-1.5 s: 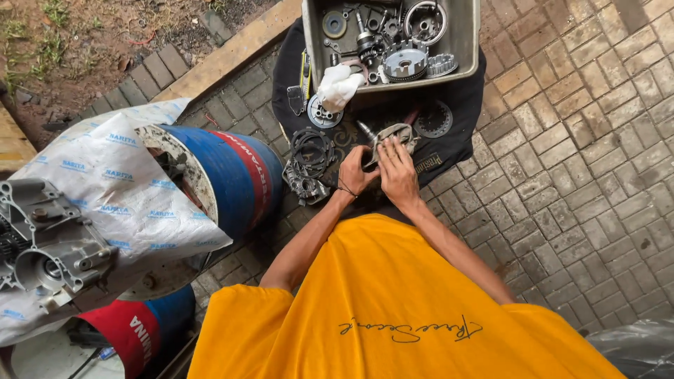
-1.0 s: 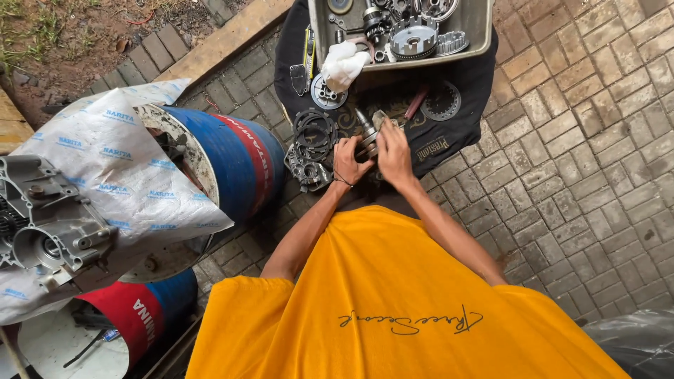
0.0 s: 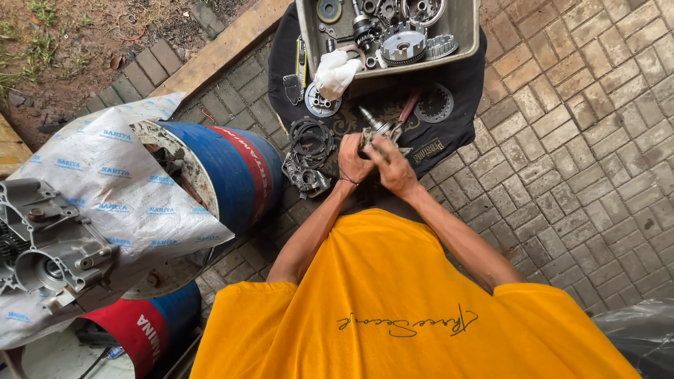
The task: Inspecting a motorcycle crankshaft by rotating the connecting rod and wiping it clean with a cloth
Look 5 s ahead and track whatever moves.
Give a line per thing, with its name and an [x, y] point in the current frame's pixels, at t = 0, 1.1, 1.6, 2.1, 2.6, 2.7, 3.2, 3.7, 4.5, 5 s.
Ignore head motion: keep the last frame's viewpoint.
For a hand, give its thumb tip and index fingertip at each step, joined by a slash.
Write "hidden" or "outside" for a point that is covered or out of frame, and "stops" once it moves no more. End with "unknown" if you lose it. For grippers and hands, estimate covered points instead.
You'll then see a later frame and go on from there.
dirty grey rag: [378, 137] [365, 123] [419, 106] [453, 110] [438, 119] stops
reddish abrasive strip: [410, 106] hidden hidden hidden [396, 117] [392, 121] [384, 132] [385, 133] [381, 131] [379, 131]
left hand: [375, 146]/[370, 140] [387, 145]/[370, 136] [383, 151]/[371, 134] [377, 156]/[367, 139] stops
right hand: [375, 156]/[365, 145] [371, 129]/[365, 117] [435, 108]/[431, 93] [422, 90]/[430, 84] [403, 118]/[402, 115] [396, 129]/[394, 122] [393, 128]/[381, 122] [383, 139]/[384, 128] [376, 138]/[381, 123] [369, 136]/[377, 121]

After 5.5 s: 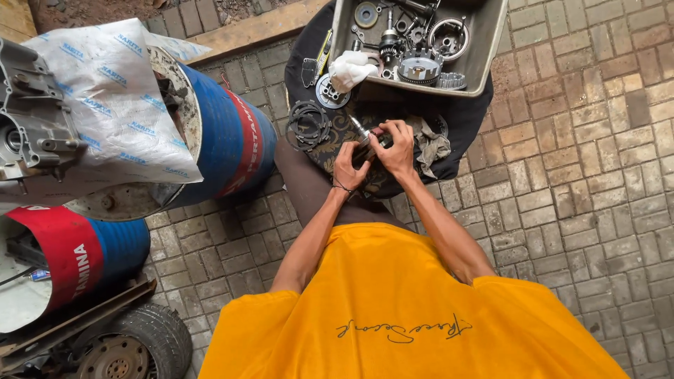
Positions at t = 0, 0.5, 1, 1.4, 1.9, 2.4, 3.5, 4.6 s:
reddish abrasive strip: [377, 132] [381, 133] [378, 132] [375, 139] [377, 135] [366, 155] [380, 131] [384, 146]
right hand: [369, 137]/[379, 128] [374, 137]/[383, 131] [374, 135]/[380, 129] [365, 143]/[373, 136] [371, 135]/[379, 130] [359, 158]/[364, 145] [374, 134]/[380, 128] [378, 150]/[385, 141]

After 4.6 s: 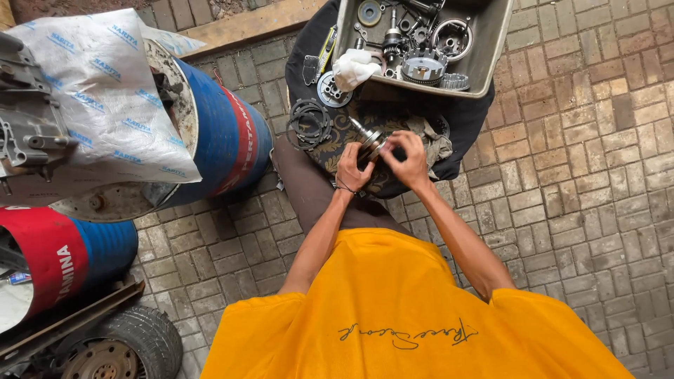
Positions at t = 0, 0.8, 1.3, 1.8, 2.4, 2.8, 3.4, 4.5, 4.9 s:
reddish abrasive strip: [386, 146] [374, 155] [389, 144] [386, 139] [387, 137] [382, 147] [375, 157] [377, 143] [387, 132]
left hand: [372, 163]/[364, 146] [376, 156]/[367, 141] [378, 157]/[368, 138] [380, 156]/[372, 136] [379, 157]/[373, 137] [376, 155]/[372, 133] [380, 153]/[373, 133] [379, 152]/[375, 137] [387, 155]/[378, 135]
right hand: [381, 151]/[387, 142] [368, 158]/[374, 145] [382, 148]/[388, 141] [380, 141]/[388, 134] [381, 140]/[388, 135] [377, 151]/[383, 143] [369, 164]/[374, 152] [369, 147]/[378, 136] [382, 134]/[392, 131]

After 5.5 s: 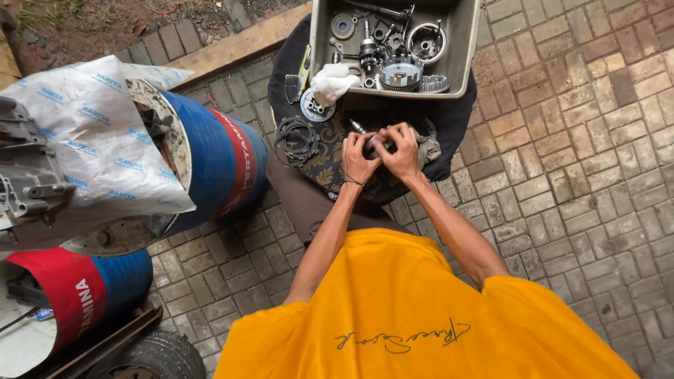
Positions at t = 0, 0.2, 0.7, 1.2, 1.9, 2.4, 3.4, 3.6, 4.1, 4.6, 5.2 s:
reddish abrasive strip: [377, 138] [384, 134] [382, 137] [371, 149] [365, 147] [380, 134] [377, 155] [381, 151] [384, 143] [384, 144] [399, 138]
right hand: [373, 141]/[381, 139] [378, 138]/[386, 135] [377, 141]/[383, 135] [367, 155]/[373, 145] [361, 151]/[365, 144] [375, 138]/[382, 133] [370, 161]/[379, 152] [375, 154]/[382, 150] [379, 146]/[386, 143] [378, 145]/[386, 142] [393, 141]/[402, 137]

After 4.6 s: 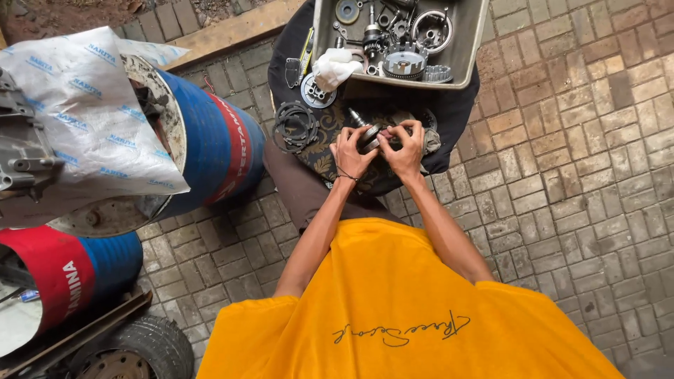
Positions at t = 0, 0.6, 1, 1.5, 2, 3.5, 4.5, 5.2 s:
reddish abrasive strip: [385, 135] [401, 130] [400, 141] [403, 146] [403, 140] [385, 137] [373, 148] [389, 134]
left hand: [378, 150]/[371, 127] [378, 153]/[369, 127] [373, 155]/[359, 136] [376, 153]/[363, 134] [380, 152]/[370, 130] stops
right hand: [379, 136]/[388, 133] [395, 132]/[404, 129] [391, 144]/[408, 133] [405, 142]/[409, 134] [392, 139]/[395, 130] [379, 142]/[386, 139] [368, 151]/[376, 143] [383, 138]/[391, 137]

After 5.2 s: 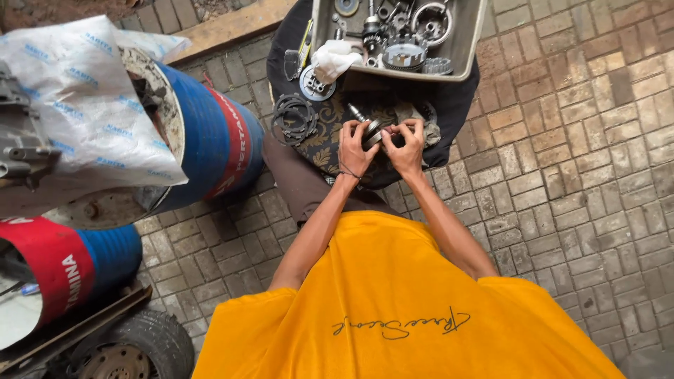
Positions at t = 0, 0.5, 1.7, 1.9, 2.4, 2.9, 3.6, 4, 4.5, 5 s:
reddish abrasive strip: [390, 130] [389, 132] [389, 132] [373, 144] [375, 140] [376, 136] [380, 130] [374, 145] [394, 129] [378, 135]
right hand: [383, 133]/[392, 132] [383, 134]/[392, 131] [382, 136]/[391, 125] [366, 150]/[373, 138] [370, 144]/[376, 132] [371, 140]/[378, 130] [374, 133]/[383, 127] [368, 149]/[376, 139] [385, 125]/[394, 120] [378, 139]/[377, 128]

